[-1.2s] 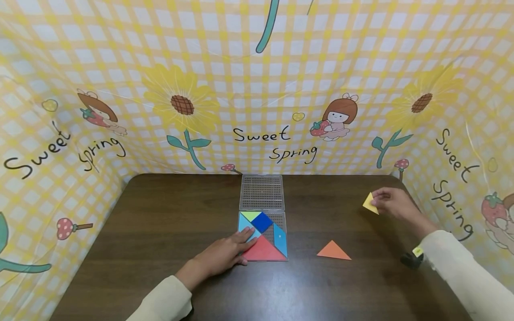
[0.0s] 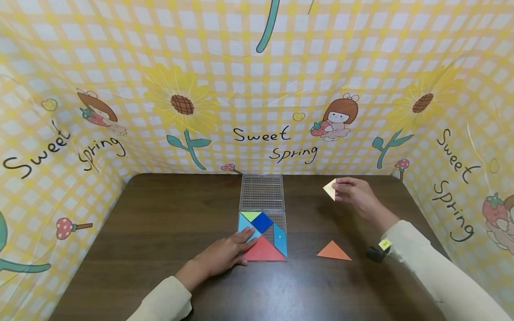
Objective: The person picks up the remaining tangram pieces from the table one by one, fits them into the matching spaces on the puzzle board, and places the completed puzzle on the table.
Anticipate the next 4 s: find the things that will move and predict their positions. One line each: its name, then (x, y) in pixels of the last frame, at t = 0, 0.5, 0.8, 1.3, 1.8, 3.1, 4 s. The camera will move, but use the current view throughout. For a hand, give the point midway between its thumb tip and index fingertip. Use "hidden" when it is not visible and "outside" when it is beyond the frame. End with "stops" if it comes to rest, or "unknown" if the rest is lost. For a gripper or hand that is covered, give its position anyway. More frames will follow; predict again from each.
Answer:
small yellow tangram triangle: (330, 189) (321, 187) (315, 187) (301, 190) (285, 201) (269, 233) (268, 234)
right hand: (323, 183) (314, 181) (309, 182) (295, 185) (280, 196) (262, 225) (261, 224)

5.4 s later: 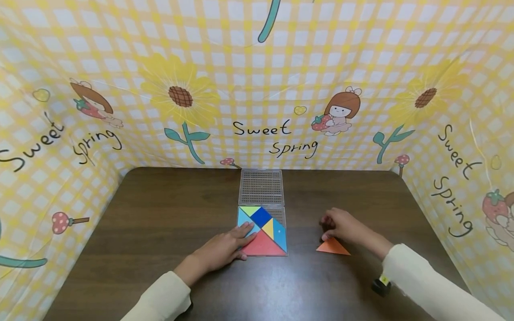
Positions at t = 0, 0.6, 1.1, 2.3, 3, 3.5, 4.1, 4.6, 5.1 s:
orange tangram triangle: (333, 247) (330, 246) (333, 245) (328, 206) (326, 195) (318, 189) (300, 187) (284, 200) (279, 211)
right hand: (311, 229) (323, 244) (323, 238) (321, 201) (319, 192) (311, 185) (293, 183) (276, 195) (269, 205)

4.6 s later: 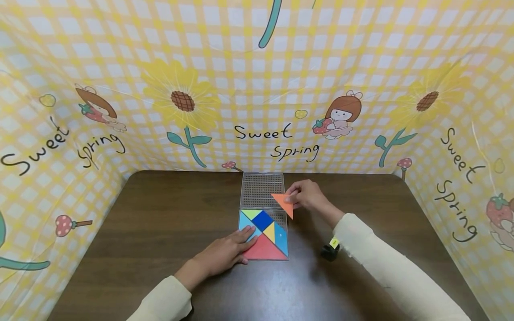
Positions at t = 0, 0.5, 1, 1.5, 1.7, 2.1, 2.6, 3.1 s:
orange tangram triangle: (285, 203) (281, 214) stops
right hand: (277, 198) (271, 208) (269, 211) stops

